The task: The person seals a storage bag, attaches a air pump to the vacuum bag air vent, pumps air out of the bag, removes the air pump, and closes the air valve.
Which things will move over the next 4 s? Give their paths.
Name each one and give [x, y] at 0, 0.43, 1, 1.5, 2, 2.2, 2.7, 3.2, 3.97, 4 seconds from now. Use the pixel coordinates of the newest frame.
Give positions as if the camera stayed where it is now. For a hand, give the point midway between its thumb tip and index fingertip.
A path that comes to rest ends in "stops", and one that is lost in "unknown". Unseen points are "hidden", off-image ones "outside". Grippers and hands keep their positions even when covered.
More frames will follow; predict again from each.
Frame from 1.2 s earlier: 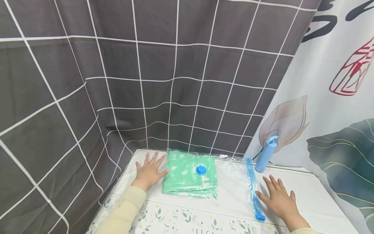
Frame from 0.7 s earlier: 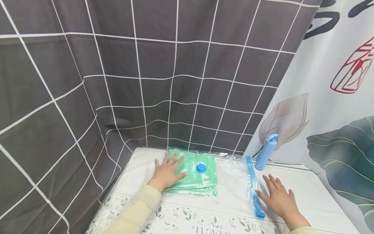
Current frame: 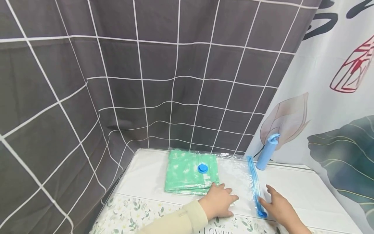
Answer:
small blue zipper slider: [262, 215] [262, 215] [264, 212] hidden hidden hidden [265, 205] [262, 203] [259, 190] [259, 189]
left hand: [240, 209] [250, 212] [256, 214] [260, 215] [263, 217] [263, 217] [260, 214] stops
right hand: [267, 196] [268, 199] [268, 208] [268, 204] [270, 205] [269, 204] [267, 199] [265, 197] [265, 190] [265, 190]

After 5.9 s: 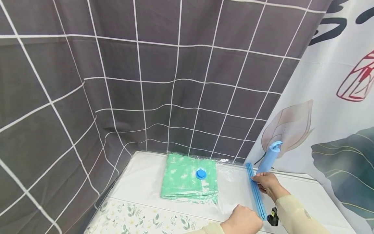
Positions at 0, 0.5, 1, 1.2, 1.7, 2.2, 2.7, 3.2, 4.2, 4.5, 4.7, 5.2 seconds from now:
small blue zipper slider: [252, 179] [251, 175] [250, 172] [248, 170] [247, 164] [247, 160] [249, 163] [249, 168] stops
right hand: [257, 180] [255, 176] [254, 174] [253, 172] [253, 166] [253, 161] [255, 166] [254, 174] [204, 173] [202, 176] stops

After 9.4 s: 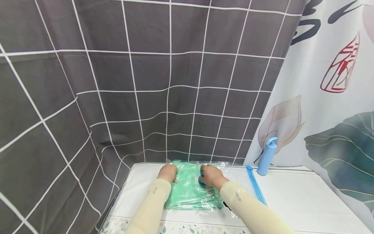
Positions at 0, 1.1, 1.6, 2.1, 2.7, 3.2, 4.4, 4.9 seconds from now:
round blue valve cap: [202, 178] [203, 178] [239, 170] [254, 179] [271, 190] stops
light blue hand air pump: [267, 157] [267, 157] [267, 157] [267, 157] [267, 157] [267, 157] [261, 149] [215, 156]
right hand: [202, 177] [204, 180] [238, 174] unknown

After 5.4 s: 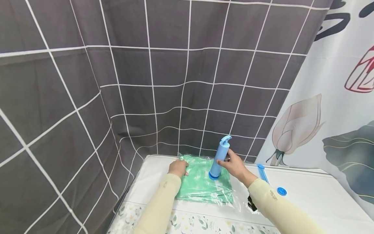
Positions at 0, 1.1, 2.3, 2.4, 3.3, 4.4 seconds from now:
left hand: [191, 169] [221, 165] [222, 162] stops
right hand: [223, 157] [224, 150] [223, 147] [224, 146] [221, 152] [220, 149]

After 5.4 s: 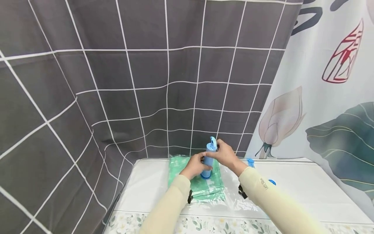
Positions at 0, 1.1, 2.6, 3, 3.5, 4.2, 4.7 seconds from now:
left hand: [213, 161] [212, 159] [214, 160] [212, 161] [184, 178] [211, 161] [214, 158]

